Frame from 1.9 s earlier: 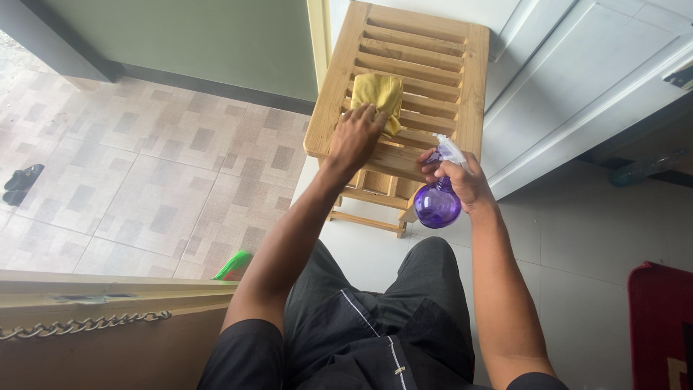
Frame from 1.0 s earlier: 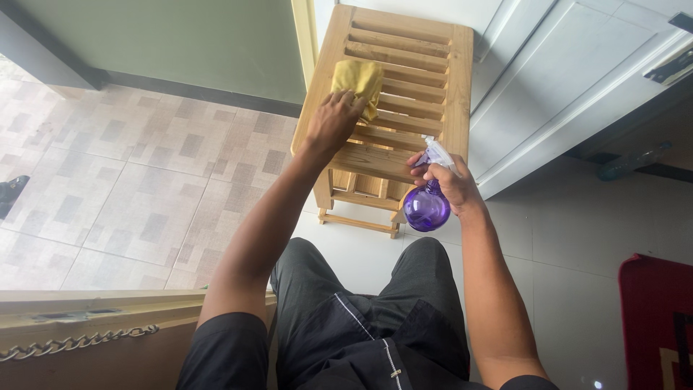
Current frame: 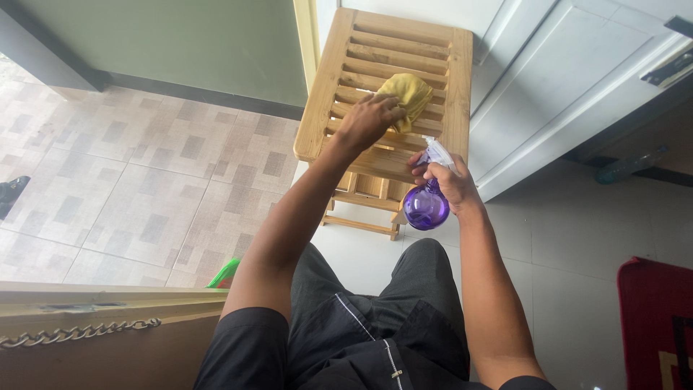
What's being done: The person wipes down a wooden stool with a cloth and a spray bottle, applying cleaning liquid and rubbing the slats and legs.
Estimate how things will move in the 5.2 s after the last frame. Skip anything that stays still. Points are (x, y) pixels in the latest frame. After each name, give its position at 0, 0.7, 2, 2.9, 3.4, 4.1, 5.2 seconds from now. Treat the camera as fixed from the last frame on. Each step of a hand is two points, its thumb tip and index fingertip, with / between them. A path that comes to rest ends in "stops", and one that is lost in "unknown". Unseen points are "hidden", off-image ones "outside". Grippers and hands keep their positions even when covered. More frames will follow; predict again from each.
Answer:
yellow cloth: (406, 99) (387, 125) (349, 107) (404, 119) (352, 79) (403, 97) (409, 99)
left hand: (394, 115)/(404, 113) (388, 149)/(394, 146) (382, 122)/(377, 128) (399, 133)/(412, 124) (359, 96)/(361, 79) (392, 113)/(410, 102) (405, 115)/(418, 104)

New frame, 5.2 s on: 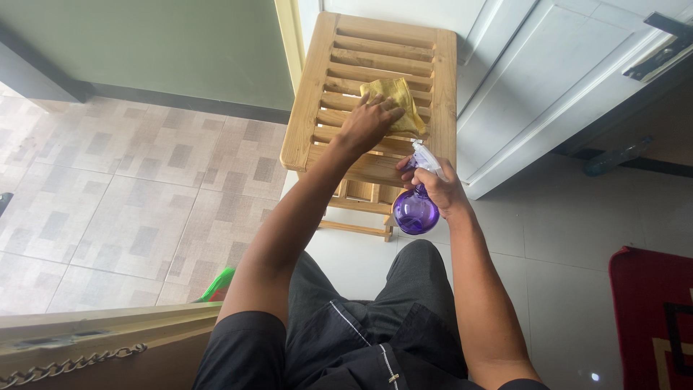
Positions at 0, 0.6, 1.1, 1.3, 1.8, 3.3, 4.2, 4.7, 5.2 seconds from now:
yellow cloth: (393, 104) (350, 92) (346, 111) (352, 121) (381, 123) (391, 116) (370, 133) (381, 114) (341, 102)
left hand: (391, 120)/(403, 109) (355, 116)/(361, 96) (352, 127)/(350, 126) (354, 139)/(354, 139) (377, 147)/(389, 130) (388, 133)/(403, 119) (367, 149)/(379, 143) (371, 127)/(394, 121) (332, 113)/(351, 110)

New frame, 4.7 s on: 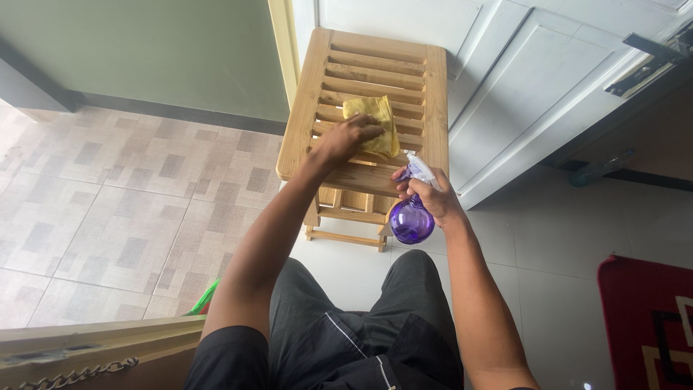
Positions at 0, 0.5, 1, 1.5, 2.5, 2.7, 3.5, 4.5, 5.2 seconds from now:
yellow cloth: (371, 124) (332, 111) (348, 139) (343, 131) (372, 125) (349, 106) (367, 105) (353, 168) (325, 121)
left hand: (362, 136)/(385, 130) (323, 122)/(342, 119) (341, 153)/(355, 144) (338, 142)/(341, 122) (374, 136)/(385, 127) (359, 125)/(359, 111) (370, 116)/(371, 93) (350, 192)/(360, 177) (317, 137)/(319, 114)

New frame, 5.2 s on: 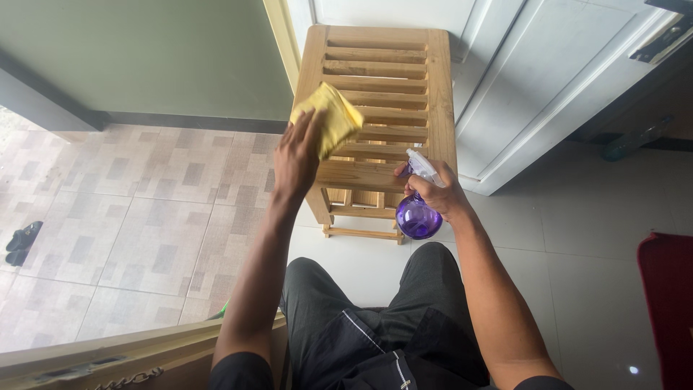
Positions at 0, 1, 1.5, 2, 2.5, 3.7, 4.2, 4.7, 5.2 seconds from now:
yellow cloth: (327, 118) (361, 113) (366, 177) (364, 179) (339, 115) (391, 93) (359, 117) (370, 153) (326, 159)
left hand: (321, 134)/(321, 111) (359, 118)/(362, 116) (366, 187)/(367, 189) (359, 192)/(374, 180) (323, 123)/(331, 105) (385, 99)/(388, 99) (351, 134)/(353, 106) (370, 177)/(363, 143) (310, 166)/(314, 143)

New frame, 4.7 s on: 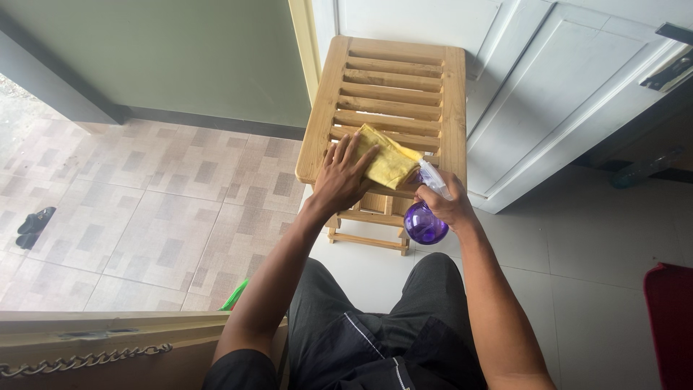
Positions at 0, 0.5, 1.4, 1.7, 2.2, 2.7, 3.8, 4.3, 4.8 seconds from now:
yellow cloth: (383, 157) (340, 159) (366, 180) (367, 174) (360, 181) (320, 177) (328, 163) (351, 154) (354, 177)
left hand: (381, 180)/(377, 146) (324, 165)/(330, 143) (373, 198)/(370, 176) (369, 187)/(373, 169) (362, 199)/(364, 183) (322, 194)/(323, 177) (328, 179)/(330, 158) (354, 165)/(352, 146) (353, 195)/(356, 170)

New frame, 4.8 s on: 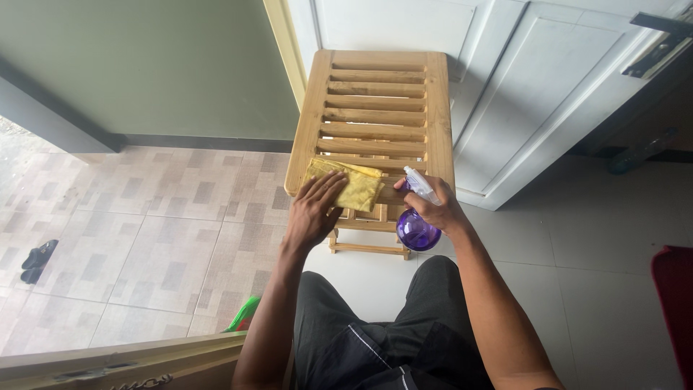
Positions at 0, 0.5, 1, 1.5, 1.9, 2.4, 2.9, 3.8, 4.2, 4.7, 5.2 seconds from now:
yellow cloth: (343, 184) (334, 161) (354, 195) (314, 167) (328, 176) (333, 180) (344, 173) (340, 182) (312, 130) (332, 159) (348, 170)
left hand: (344, 202)/(345, 177) (335, 174)/(330, 162) (342, 201)/(341, 193) (313, 175)/(317, 165) (333, 188)/(332, 182) (340, 191)/(337, 191) (341, 183)/(336, 195) (346, 191)/(343, 188) (307, 146)/(307, 150) (334, 168)/(335, 162) (340, 179)/(341, 179)

